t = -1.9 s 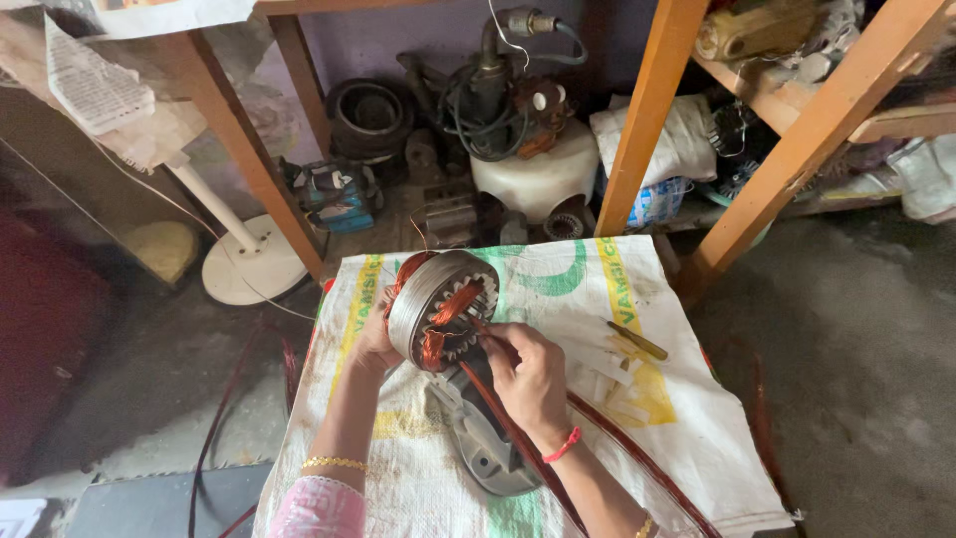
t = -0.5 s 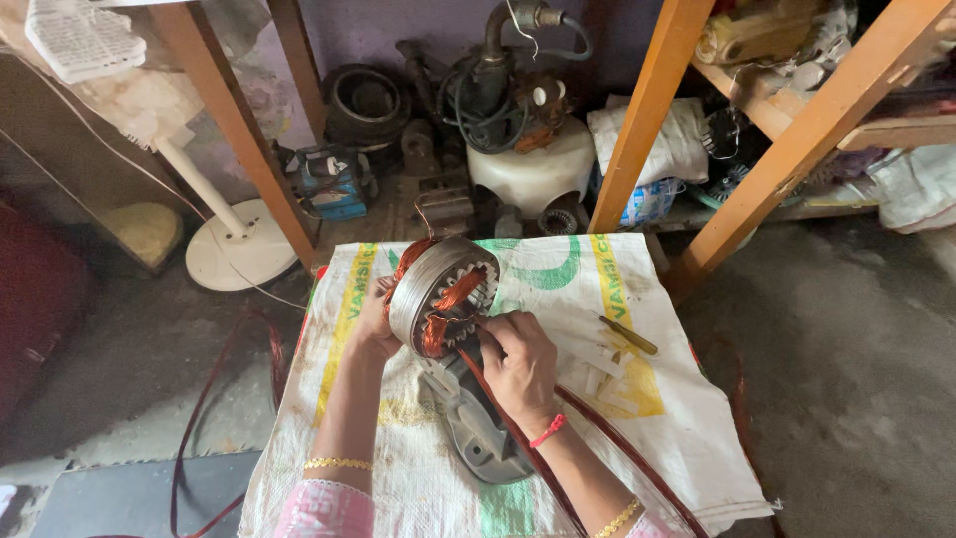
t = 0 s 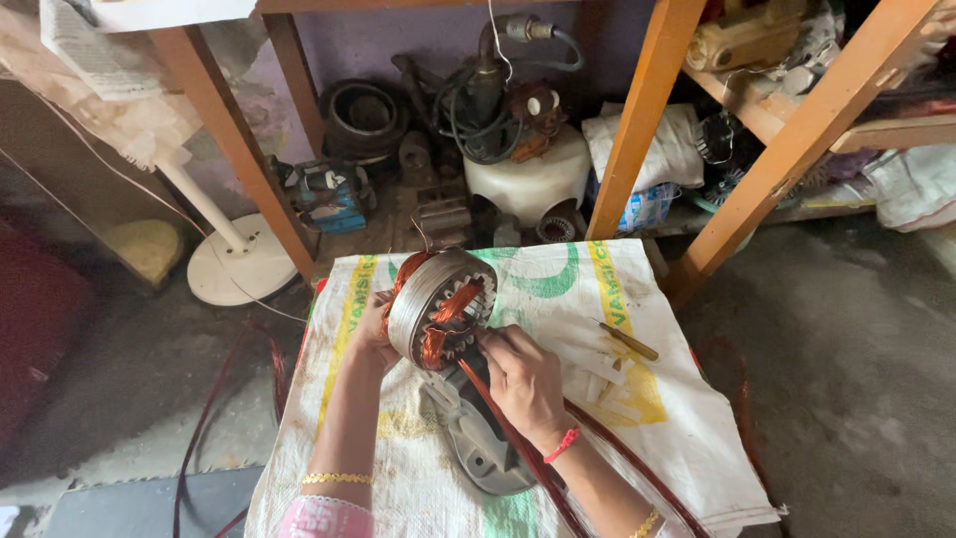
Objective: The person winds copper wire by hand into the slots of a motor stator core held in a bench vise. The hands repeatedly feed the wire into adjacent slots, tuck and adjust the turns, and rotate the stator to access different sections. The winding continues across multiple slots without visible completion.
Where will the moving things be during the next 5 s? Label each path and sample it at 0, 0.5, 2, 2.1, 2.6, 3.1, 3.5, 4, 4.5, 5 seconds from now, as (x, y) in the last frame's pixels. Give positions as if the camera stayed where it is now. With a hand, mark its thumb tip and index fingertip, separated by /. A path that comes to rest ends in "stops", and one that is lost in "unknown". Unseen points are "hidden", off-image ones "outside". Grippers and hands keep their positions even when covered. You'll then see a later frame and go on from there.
long bundle of copper wire: (621, 451) (643, 436) (631, 446) (632, 450) (645, 434) (610, 439) (582, 442) (620, 460) (625, 452) (630, 444)
left hand: (420, 301)/(426, 296) (420, 305)/(425, 300) (412, 297)/(409, 290) (412, 299)/(407, 290) (413, 298)/(404, 292) (414, 303)/(418, 297) (416, 311)/(421, 302) (398, 291)/(418, 298) (401, 293)/(420, 302) (410, 305)/(405, 295)
right hand: (488, 347)/(478, 333) (494, 350)/(477, 336) (487, 349)/(495, 326) (479, 344)/(477, 316) (489, 347)/(468, 326) (482, 349)/(469, 323) (466, 339)/(451, 317) (484, 345)/(471, 326) (472, 343)/(469, 318) (502, 357)/(475, 319)

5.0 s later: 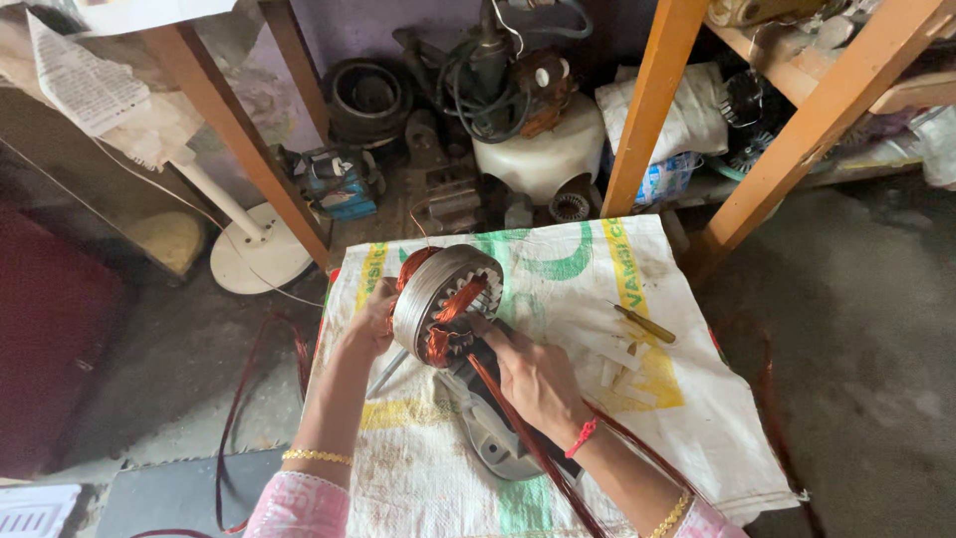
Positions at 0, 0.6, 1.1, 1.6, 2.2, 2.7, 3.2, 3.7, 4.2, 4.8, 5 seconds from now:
motor stator with copper windings: (447, 305) (442, 308) (440, 299) (416, 301) (434, 307) (413, 308) (431, 306) (438, 297) (451, 306) (463, 323) (473, 327)
grey metal bench vise: (493, 420) (493, 420) (493, 420) (493, 420) (493, 420) (493, 420) (503, 414) (505, 398) (509, 401) (519, 417) (522, 424)
long bundle of copper wire: (635, 442) (639, 429) hidden hidden (599, 441) (503, 364) (546, 392) stops
left hand: (415, 292)/(409, 283) (399, 297)/(399, 287) (425, 297)/(430, 285) (395, 283)/(414, 321) (409, 340)/(406, 305) (374, 358)/(371, 319) (493, 386)/(392, 334) (469, 405)/(411, 360) (468, 404)/(422, 362) (444, 405)/(421, 369) (450, 407)/(426, 365)
right hand: (504, 349)/(474, 312) (510, 347)/(490, 310) (478, 321)/(482, 286) (481, 312)/(482, 285) (487, 339)/(484, 330) (509, 333)/(514, 338) (529, 345)/(523, 346) (538, 275)/(504, 290) (505, 274)/(481, 279) (448, 300)/(441, 312) (446, 312)/(441, 324)

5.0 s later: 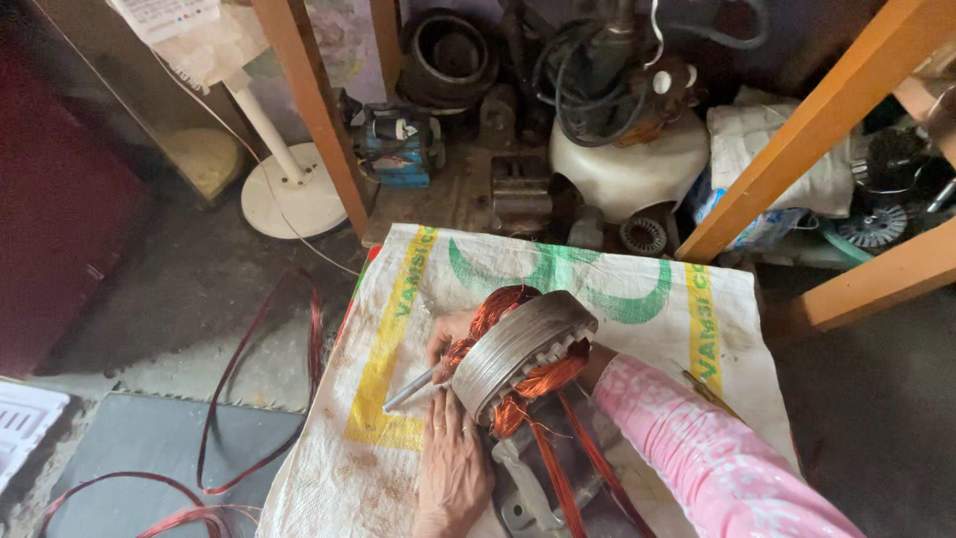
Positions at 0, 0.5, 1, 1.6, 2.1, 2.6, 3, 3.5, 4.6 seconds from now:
motor stator with copper windings: (523, 359) (523, 353) (538, 335) (545, 331) (536, 309) (534, 311) (532, 307) (560, 360) (560, 360)
grey metal bench vise: (550, 469) (554, 469) (550, 458) (566, 529) stops
long bundle of copper wire: (597, 460) (597, 460) (597, 460) (576, 391) outside outside outside outside outside
left hand: (481, 446)/(463, 392) (480, 441)/(457, 390) (488, 440)/(452, 393) (476, 304)/(482, 300) (506, 290)/(504, 291) (504, 314)/(521, 270) (505, 300)/(519, 263) (555, 534)/(562, 490) (572, 424)/(581, 442)
right hand: (490, 327)/(481, 337) (503, 325)/(496, 333) (535, 326)/(530, 332) (591, 418)/(599, 410) (573, 436)/(593, 413) (588, 439)/(586, 409) (591, 452)/(590, 421) (599, 472)/(594, 434) (633, 407)/(640, 421)

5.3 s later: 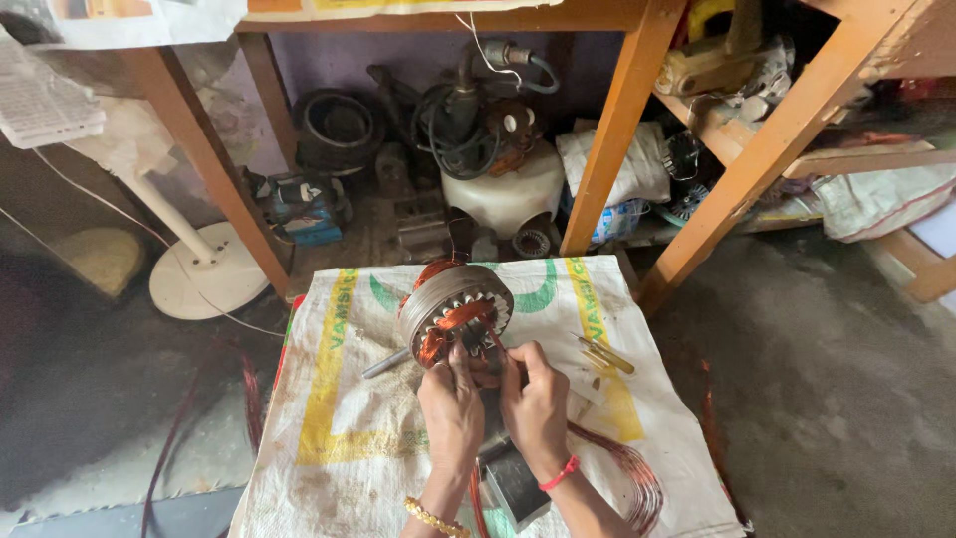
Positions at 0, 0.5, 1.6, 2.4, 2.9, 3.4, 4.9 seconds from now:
long bundle of copper wire: (624, 456) (630, 448) (616, 441) (616, 444) (602, 439) (607, 444) (600, 432)
left hand: (459, 344)/(485, 367) (461, 343)/(482, 366) (427, 304)/(433, 290) (439, 313)/(462, 289) (440, 311)/(463, 275) (430, 322)/(466, 284) (442, 296)/(448, 279)
right hand: (511, 354)/(511, 356) (501, 344)/(498, 346) (490, 347)/(499, 347) (487, 352)/(491, 351) (483, 351)/(486, 346) stops

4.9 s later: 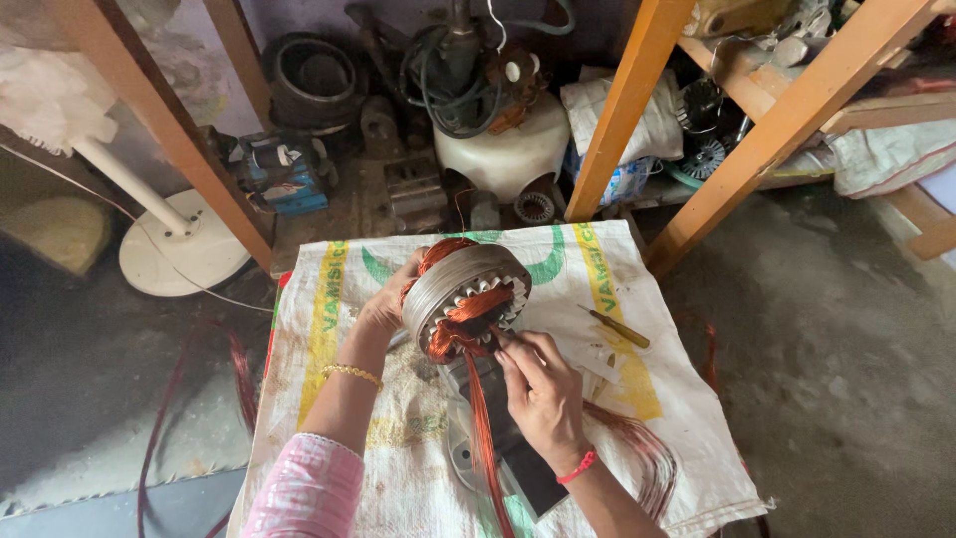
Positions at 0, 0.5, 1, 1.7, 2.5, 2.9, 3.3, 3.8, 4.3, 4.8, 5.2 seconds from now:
long bundle of copper wire: (639, 436) (655, 433) (640, 429) (632, 448) (636, 435) (635, 430) (631, 427) (638, 427) (637, 421) (633, 415) (630, 417)
left hand: (445, 276)/(450, 256) (448, 288)/(471, 266) (435, 248)/(458, 261) (442, 275)/(462, 267) (443, 291)/(441, 264) (447, 300)/(436, 270) (447, 328)/(435, 279) (456, 297)/(444, 279) (456, 278)/(464, 266) (231, 503)/(203, 505) outside
right hand: (506, 353)/(503, 341) (507, 352)/(503, 343) (507, 348)/(508, 338) (504, 342)/(505, 339) (506, 345)/(506, 341) (509, 344)/(507, 336) (507, 353)/(492, 316) (512, 355)/(496, 326) (514, 347)/(500, 319) (512, 342)/(497, 318) (510, 329)/(501, 317)

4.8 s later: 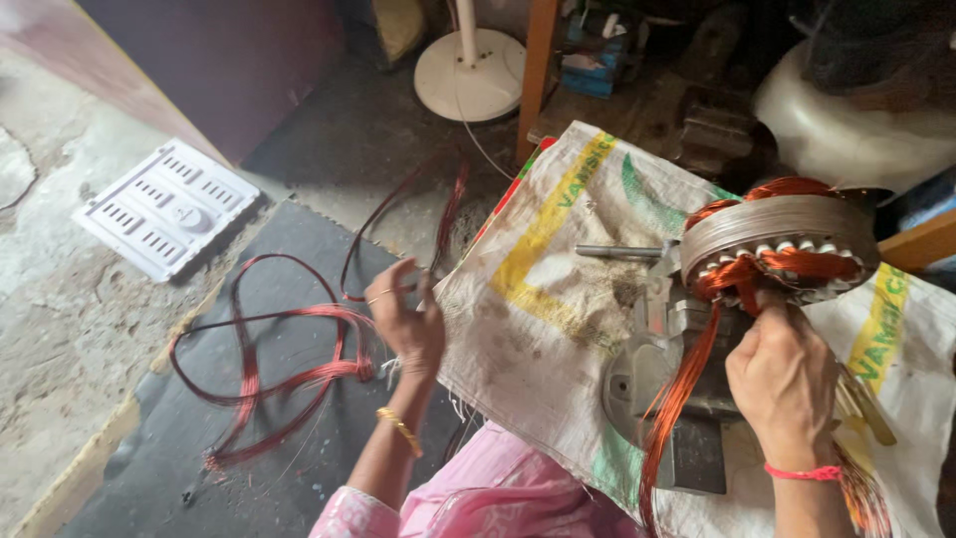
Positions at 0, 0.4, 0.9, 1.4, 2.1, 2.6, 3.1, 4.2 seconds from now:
motor stator with copper windings: (778, 247) (778, 247) (778, 247) (778, 247) (779, 261) (727, 262) (739, 259) (725, 261)
long bundle of copper wire: (860, 490) (851, 488) (848, 499) (844, 498) (876, 517) (859, 500) (813, 500) (870, 528)
looped bundle of copper wire: (269, 351) (261, 361) (271, 357) (266, 353) (430, 285) (419, 270) (424, 271) (403, 283)
left hand: (425, 284)/(410, 271) (375, 339)/(358, 344) (390, 326)/(382, 332) (359, 281)/(369, 286) (673, 232)/(700, 214) (676, 250)/(697, 230) (671, 265)/(721, 206) (697, 216)/(727, 216)
right hand: (760, 326)/(757, 294) (766, 313)/(762, 295) (756, 324)/(754, 291) (753, 324)/(749, 292) (750, 336)/(760, 292) (742, 334)/(752, 298) (753, 337)/(753, 324) (743, 351)/(759, 311)

